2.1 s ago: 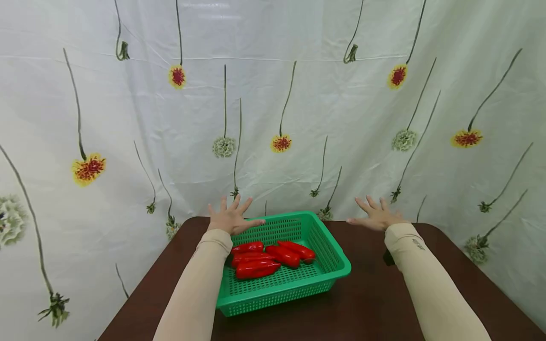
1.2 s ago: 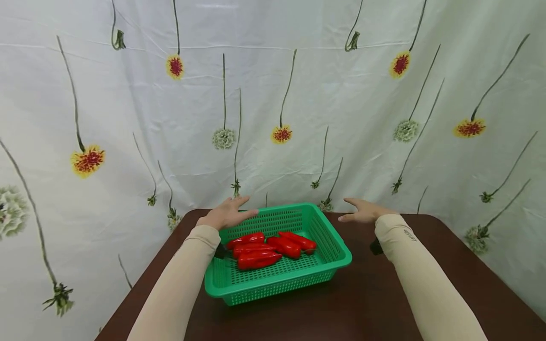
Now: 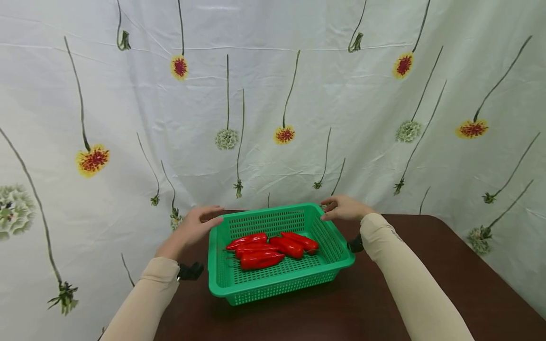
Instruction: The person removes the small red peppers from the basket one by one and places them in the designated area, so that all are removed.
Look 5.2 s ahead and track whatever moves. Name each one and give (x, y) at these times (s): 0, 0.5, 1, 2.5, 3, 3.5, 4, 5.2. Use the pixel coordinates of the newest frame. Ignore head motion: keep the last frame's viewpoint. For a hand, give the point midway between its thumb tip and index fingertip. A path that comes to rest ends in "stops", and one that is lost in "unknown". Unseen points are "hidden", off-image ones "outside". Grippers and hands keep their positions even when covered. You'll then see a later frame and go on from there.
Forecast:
left hand: (213, 213) (212, 227) (212, 242) stops
right hand: (309, 210) (301, 215) (296, 218) (289, 228) (289, 231) (288, 236) stops

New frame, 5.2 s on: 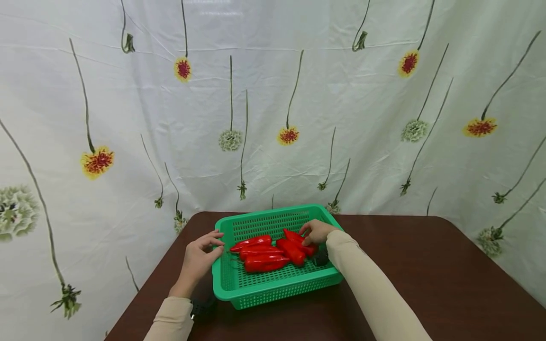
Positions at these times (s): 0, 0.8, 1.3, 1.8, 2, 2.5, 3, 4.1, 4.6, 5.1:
small red pepper: (299, 242) (293, 235) (292, 230) (294, 221) (297, 217) (297, 215) (311, 211) (350, 210) (364, 216) (362, 225)
right hand: (289, 239) (284, 230) (282, 223) (285, 216) (286, 213) (288, 210) (302, 208) (343, 206) (356, 212) (354, 222)

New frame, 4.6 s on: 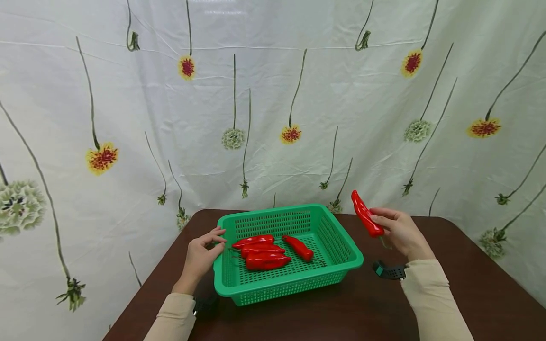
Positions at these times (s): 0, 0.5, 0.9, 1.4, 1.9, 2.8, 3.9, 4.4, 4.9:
small red pepper: (366, 215) (363, 224) (363, 233) (365, 244) stops
right hand: (358, 211) (356, 221) (356, 231) (358, 242) (360, 246) (366, 228) (318, 212) (296, 221) (294, 233)

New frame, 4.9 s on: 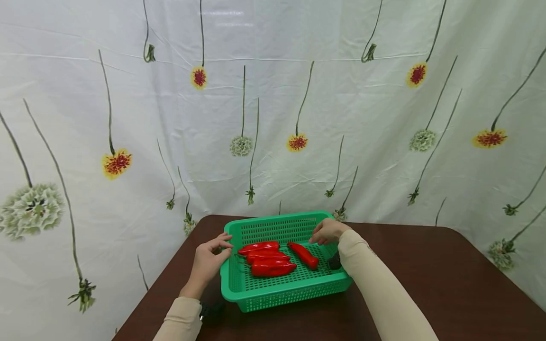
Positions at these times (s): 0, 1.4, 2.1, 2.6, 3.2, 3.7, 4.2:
small red pepper: (305, 255) (304, 254) (303, 251) (299, 241) (295, 233) (294, 222) (298, 211)
right hand: (299, 239) (296, 255) (295, 251) (292, 243) (290, 235) (288, 226) (291, 215)

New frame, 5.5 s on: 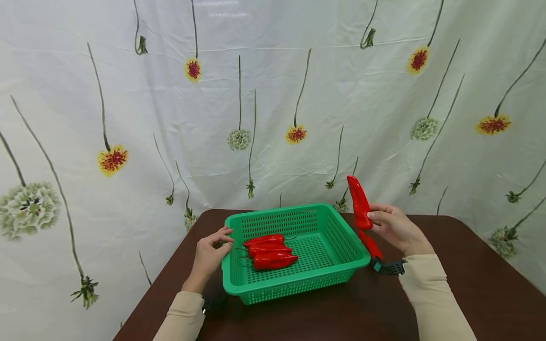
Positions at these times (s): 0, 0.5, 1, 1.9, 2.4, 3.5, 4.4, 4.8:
small red pepper: (360, 203) (379, 210) (391, 224) (388, 245) (385, 247) stops
right hand: (354, 209) (374, 216) (383, 229) (378, 248) (375, 250) (376, 249) (368, 228) (355, 218)

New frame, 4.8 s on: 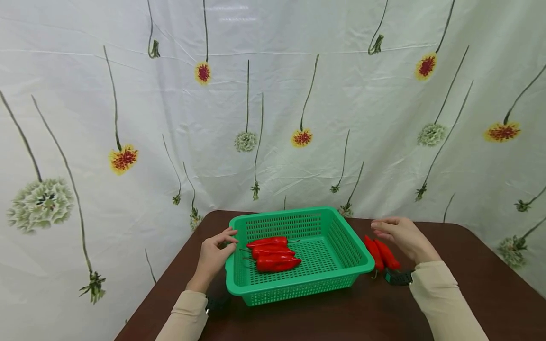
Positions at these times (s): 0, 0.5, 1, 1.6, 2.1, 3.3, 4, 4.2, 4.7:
right hand: (359, 222) (336, 214) (310, 220) (288, 230) (278, 238) (269, 254) (273, 261) (275, 262) (277, 266)

